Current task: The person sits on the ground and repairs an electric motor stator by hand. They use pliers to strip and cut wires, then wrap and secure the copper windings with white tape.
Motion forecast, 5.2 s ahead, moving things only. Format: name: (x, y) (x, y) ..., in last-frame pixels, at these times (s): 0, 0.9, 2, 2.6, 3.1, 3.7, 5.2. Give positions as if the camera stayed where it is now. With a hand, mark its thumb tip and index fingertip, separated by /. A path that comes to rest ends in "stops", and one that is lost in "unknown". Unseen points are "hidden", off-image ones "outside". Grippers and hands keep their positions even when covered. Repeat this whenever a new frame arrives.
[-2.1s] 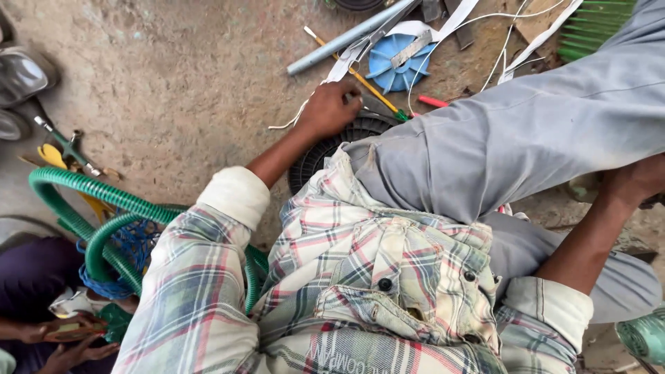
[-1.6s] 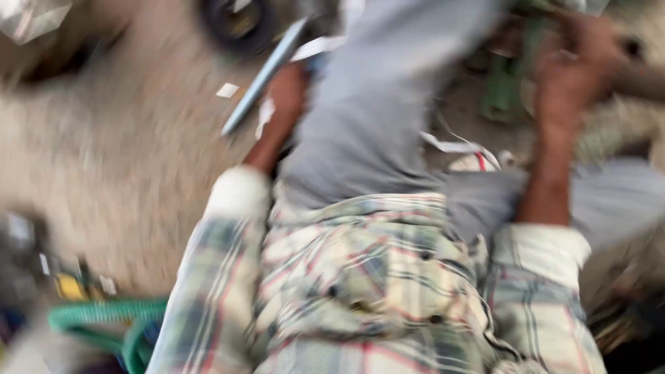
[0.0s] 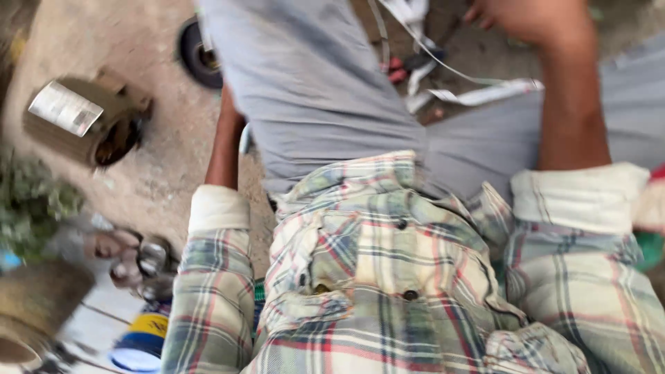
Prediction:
red-handled pliers: (407, 65) (424, 62) outside outside outside (413, 9) (413, 76)
left hand: (254, 79)/(244, 81) (415, 61)/(428, 12) (386, 58)/(400, 21) (389, 37)/outside (388, 29)/(401, 1) (393, 63)/(407, 41) (113, 1)/outside
right hand: (453, 18)/(445, 26) (436, 81)/(449, 64) outside outside outside outside outside

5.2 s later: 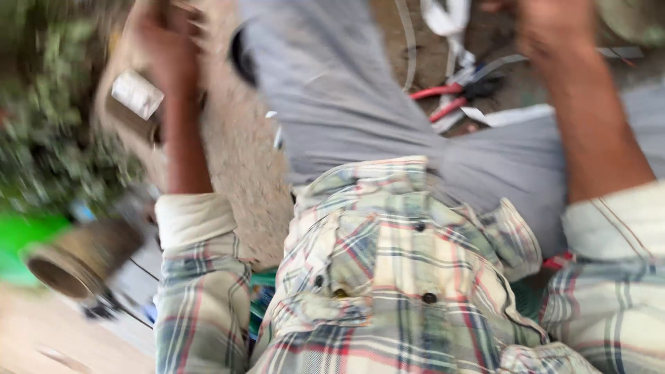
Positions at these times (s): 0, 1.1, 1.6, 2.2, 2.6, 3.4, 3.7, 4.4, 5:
left hand: (183, 11)/(187, 7) (316, 69)/(314, 58) outside outside outside outside outside outside outside

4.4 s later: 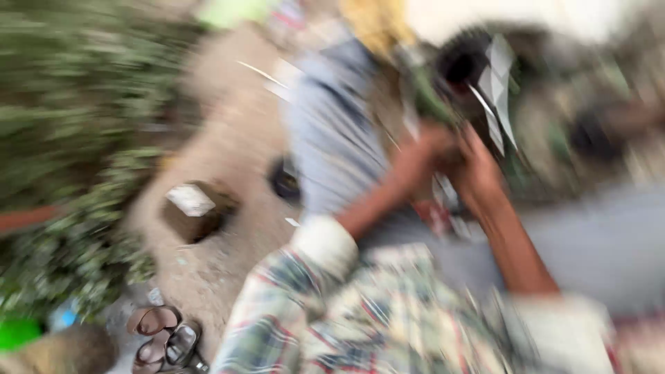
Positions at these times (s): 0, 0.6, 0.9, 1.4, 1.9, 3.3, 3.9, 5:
small brown piece of sandpaper: hidden hidden (435, 127) (455, 124) (452, 144) (430, 120) (454, 118) (451, 123)
left hand: (445, 148)/(461, 130) (451, 128)/(450, 105) (452, 131)/(454, 124) (457, 134)/(458, 121) (461, 136)/(466, 125) (442, 120)/(443, 115) (458, 124)/(457, 113) (458, 121)/(459, 113)
right hand: (472, 131)/(450, 126) (480, 115)/(458, 115) (498, 121)/(462, 126) (499, 118)/(454, 118) (501, 122)/(463, 130) (493, 113)/(482, 117) (465, 135)/(471, 126) (462, 136)/(459, 120)

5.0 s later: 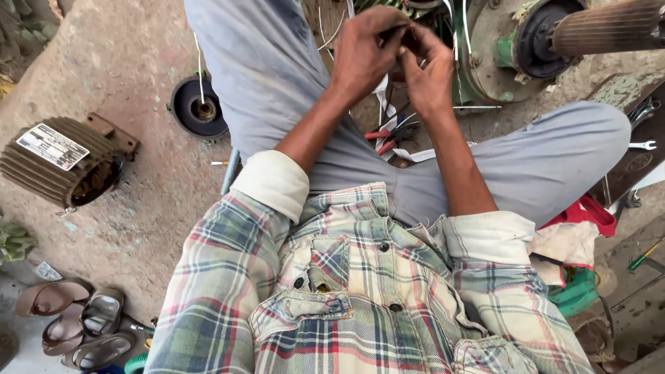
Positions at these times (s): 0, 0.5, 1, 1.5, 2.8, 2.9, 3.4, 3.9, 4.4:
small brown piece of sandpaper: (392, 32) (393, 36) (396, 51) (388, 37) (381, 52) (376, 31) (384, 45) (378, 51) hidden
left hand: (400, 29)/(401, 18) (404, 39)/(403, 28) (405, 53)/(404, 42) (402, 43)/(403, 30) (391, 49)/(393, 36) (388, 39)/(389, 27) (394, 45)/(395, 34) stops
right hand: (403, 49)/(400, 29) (410, 69)/(406, 27) (408, 72)/(394, 37) (419, 74)/(419, 34) (399, 70)/(394, 42) (398, 66)/(397, 37) (399, 68)/(394, 35) (399, 70)/(388, 48) (397, 61)/(391, 38)

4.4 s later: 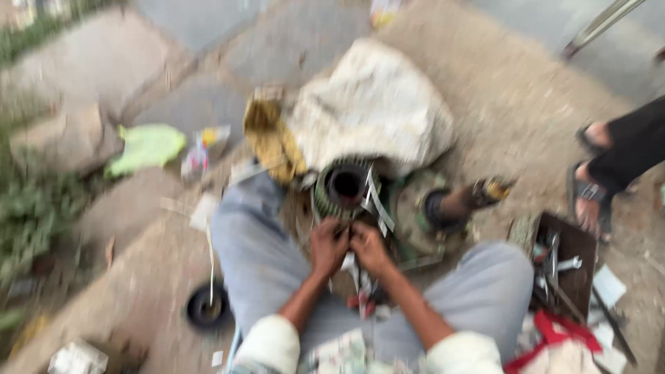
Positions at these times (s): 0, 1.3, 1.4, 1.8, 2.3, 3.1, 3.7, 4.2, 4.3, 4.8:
small brown piece of sandpaper: hidden (351, 241) (341, 230) (345, 226) (341, 237) (321, 226) (328, 229) (340, 227) (347, 230) hidden
thin copper lead wire: hidden (361, 225) (358, 222) (357, 224) (350, 228) (339, 228) (345, 227) (351, 227) hidden hidden
left hand: (346, 231)/(343, 224) (357, 238)/(355, 233) (349, 230)/(347, 222) (350, 229)/(348, 224) (348, 232)/(347, 227) (331, 223)/(331, 219) (335, 227)/(334, 220) (346, 227)/(345, 220) (350, 228)/(347, 223) (342, 233)/(339, 229)
right hand: (353, 241)/(345, 228) (371, 244)/(358, 230) (370, 241)/(360, 226) (372, 242)/(361, 221) (358, 243)/(347, 227) (346, 226)/(346, 220) (350, 228)/(356, 222) (354, 232)/(354, 224) (354, 234)/(354, 228) (344, 241)/(347, 237)

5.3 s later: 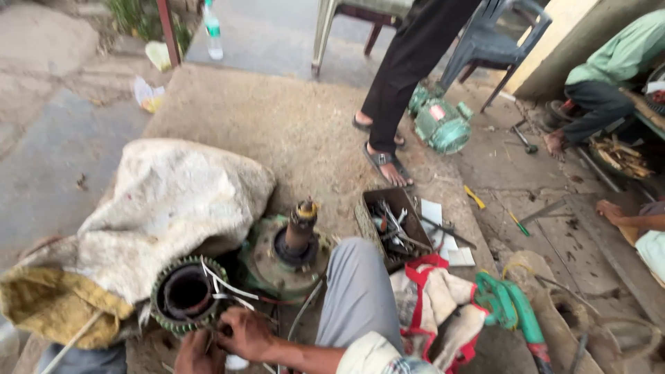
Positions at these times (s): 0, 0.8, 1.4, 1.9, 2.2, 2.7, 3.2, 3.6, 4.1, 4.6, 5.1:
small brown piece of sandpaper: hidden hidden (190, 339) (198, 333) (222, 344) (226, 339) (208, 342) (204, 342) (181, 351) (185, 350) (182, 359)
thin copper lead wire: hidden hidden (215, 320) (216, 317) (224, 318) (223, 316) (222, 315) (220, 318) (207, 331) (210, 336) (204, 340)
left hand: (214, 331)/(211, 324) (202, 336)/(196, 338) (196, 340)/(195, 333) (204, 333)/(202, 325) (226, 340)/(220, 332) (224, 335)/(226, 326) (214, 337)/(212, 327) (215, 337)/(213, 330) (187, 345)/(182, 338) (192, 344)/(189, 337) (191, 349)/(187, 344)
right hand: (211, 337)/(224, 328) (224, 320)/(223, 318) (222, 319)/(216, 322) (227, 319)/(215, 320) (248, 327)/(225, 326) (249, 325)/(228, 329) (250, 320)/(232, 320) (244, 327)/(225, 320) (216, 329)/(210, 326) (212, 328)/(210, 329) (206, 335)/(212, 331)

